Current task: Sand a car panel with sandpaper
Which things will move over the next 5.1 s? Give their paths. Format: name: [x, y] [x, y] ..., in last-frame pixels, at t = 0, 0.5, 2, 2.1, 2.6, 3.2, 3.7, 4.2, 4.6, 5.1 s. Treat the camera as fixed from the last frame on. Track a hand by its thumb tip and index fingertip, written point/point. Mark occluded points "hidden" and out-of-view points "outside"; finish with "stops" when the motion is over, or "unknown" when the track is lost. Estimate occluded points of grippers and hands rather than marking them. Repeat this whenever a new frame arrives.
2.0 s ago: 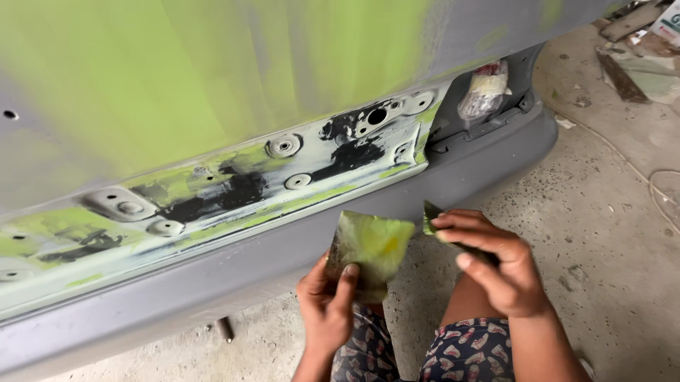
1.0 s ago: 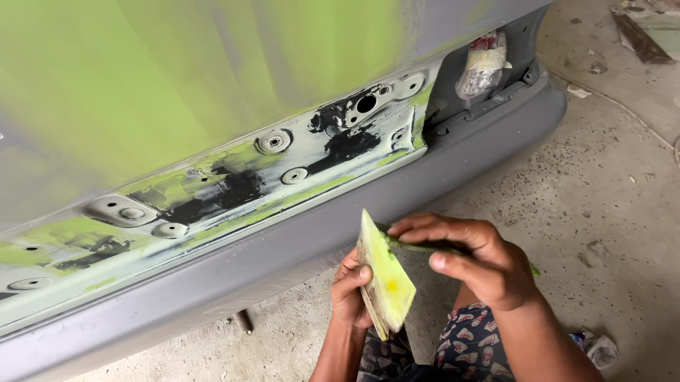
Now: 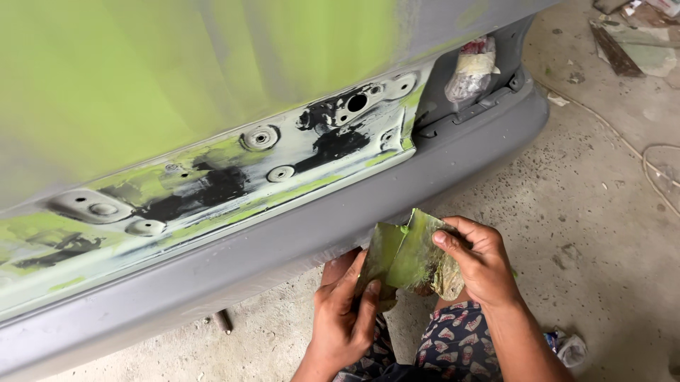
metal putty spreader with yellow spot: [380, 260] [379, 268] [364, 254] [364, 256] [357, 263] [251, 249] [244, 260] [245, 263] [245, 262] [239, 259]
metal putty spreader with taped grip: [427, 256] [423, 249] [488, 263] [482, 255] [407, 240] [450, 207] [400, 210] [303, 157] [327, 161] [326, 139]
left hand: [377, 285]/[375, 248] [365, 278]/[371, 265] [347, 271]/[354, 273] [349, 272]/[356, 259] [349, 281]/[346, 249] [231, 265]/[238, 262] [224, 268]/[221, 274] [226, 270]/[229, 274] [223, 270]/[232, 267] [221, 267]/[232, 260]
right hand: [436, 238]/[431, 229] [452, 283]/[441, 269] [544, 279]/[500, 233] [508, 284]/[480, 240] [403, 269]/[382, 242] [509, 210]/[464, 164] [428, 242]/[411, 184] [282, 161]/[312, 123] [293, 177]/[310, 143] [297, 157]/[300, 126]

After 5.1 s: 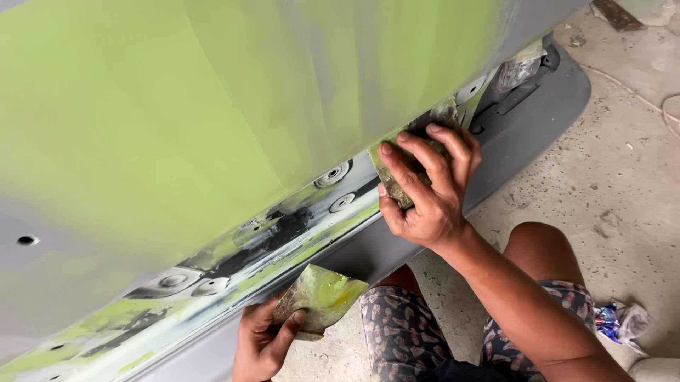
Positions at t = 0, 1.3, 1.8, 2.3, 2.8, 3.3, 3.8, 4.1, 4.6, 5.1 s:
metal putty spreader with yellow spot: [320, 299] [322, 298] [381, 299] [402, 295] [311, 292] [310, 303] stops
metal putty spreader with taped grip: [415, 159] [433, 148] [451, 283] [486, 226] [502, 215] [375, 201] [363, 192] [359, 197] [362, 207] [367, 194]
left hand: [305, 313]/[311, 302] [307, 312]/[313, 312] [365, 318]/[363, 332] [378, 308]/[374, 325] [297, 313]/[295, 324] [296, 321]/[286, 343] [300, 319]/[291, 337] [299, 320]/[295, 333] [298, 319]/[290, 336] [298, 321]/[290, 337]
right hand: [384, 185]/[382, 150] [401, 172]/[393, 149] [488, 317]/[457, 298] [458, 261]/[466, 249] [585, 230]/[516, 185] [351, 244]/[372, 181] [341, 231]/[361, 164] [347, 232]/[357, 165] [357, 242]/[359, 179] [351, 236]/[368, 169]

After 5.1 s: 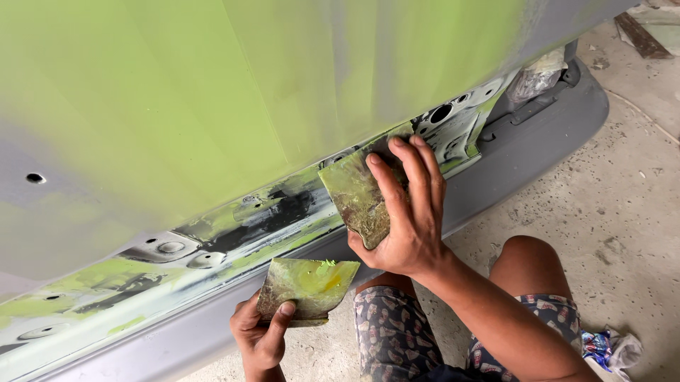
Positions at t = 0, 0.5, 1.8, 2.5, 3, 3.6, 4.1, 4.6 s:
metal putty spreader with yellow spot: [306, 289] [306, 291] [304, 290] [306, 288] [378, 300] [405, 299] [423, 276] [511, 293]
metal putty spreader with taped grip: [370, 185] [365, 179] [362, 186] [370, 201] [472, 278] [486, 283] [521, 263] [527, 267]
left hand: [289, 306]/[279, 321] [290, 304]/[281, 319] [288, 304]/[278, 322] [290, 305]/[281, 323] [355, 314]/[354, 317] [388, 308]/[382, 319] [415, 305]/[415, 300] [522, 320]/[512, 278]
right hand: [350, 226]/[374, 160] [349, 210]/[371, 148] [347, 216]/[365, 153] [358, 236]/[368, 173] [497, 294]/[463, 257] [518, 303]/[478, 291] [529, 272]/[525, 265] [527, 269]/[513, 279]

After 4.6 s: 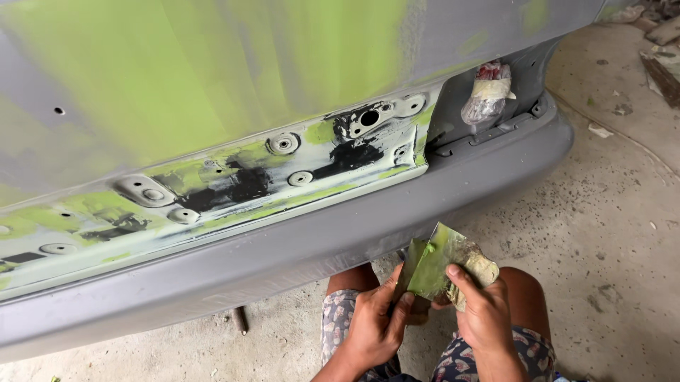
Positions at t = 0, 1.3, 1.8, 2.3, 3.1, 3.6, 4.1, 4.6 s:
metal putty spreader with yellow spot: [410, 274] [399, 262] [326, 228] [329, 229] stops
metal putty spreader with taped grip: [450, 266] [457, 247] [505, 233] [446, 120] [443, 113] [437, 117] [442, 110] [442, 113]
left hand: [412, 295]/[415, 263] [393, 277]/[387, 244] [312, 242]/[319, 237] [314, 237]/[311, 246] [313, 238]/[305, 251] [313, 240]/[307, 253] stops
right hand: [449, 267]/[438, 276] [448, 283]/[432, 248] [555, 247]/[527, 203] [412, 143]/[427, 115] [412, 129]/[416, 105] [407, 136]/[406, 112] [410, 129]/[413, 104] [407, 127]/[419, 101]

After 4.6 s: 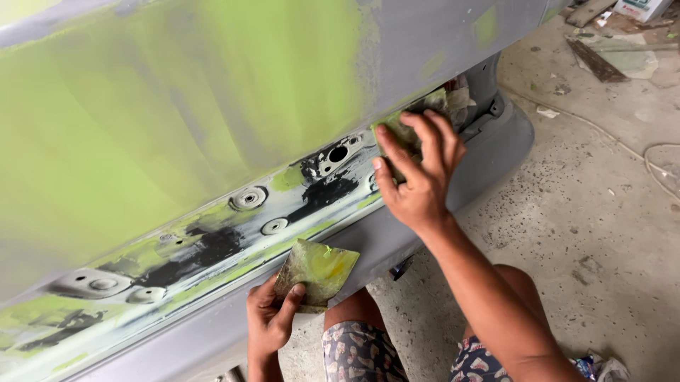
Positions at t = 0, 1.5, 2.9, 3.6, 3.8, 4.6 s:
metal putty spreader with taped grip: [410, 135] [378, 159] [390, 181] [351, 167] stops
left hand: [300, 286]/[297, 300] [292, 288]/[285, 304] [291, 291]/[283, 307] [285, 292]/[273, 310] stops
right hand: [377, 154]/[385, 126] [343, 179]/[344, 155] [364, 200]/[365, 175] [319, 188]/[319, 166] [320, 192]/[320, 172] [316, 192]/[312, 167]

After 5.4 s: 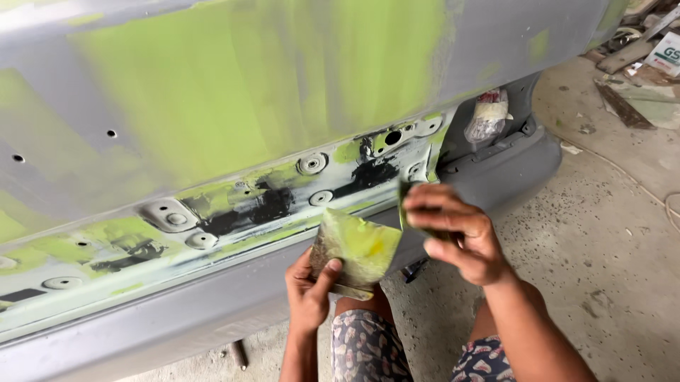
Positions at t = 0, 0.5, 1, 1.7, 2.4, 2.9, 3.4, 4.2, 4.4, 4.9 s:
metal putty spreader with yellow spot: [354, 253] [325, 248] [312, 245] [328, 250] [415, 263] [411, 249] [461, 253] [443, 289] [424, 325] [321, 330]
metal putty spreader with taped grip: [423, 212] [412, 192] [399, 185] [408, 203] [479, 260] hidden hidden [483, 276] [471, 324] [444, 349]
left hand: [337, 262]/[338, 269] [310, 261]/[303, 275] [295, 254]/[294, 257] [306, 261]/[308, 262] [394, 269]/[397, 272] [399, 264]/[401, 261] [456, 276]/[441, 254] [439, 297]/[437, 275] [420, 334]/[426, 330] [304, 345]/[309, 347]
right hand: [427, 245]/[414, 222] [393, 227]/[385, 207] [390, 220]/[381, 196] [389, 220]/[386, 194] [451, 293]/[475, 290] unknown

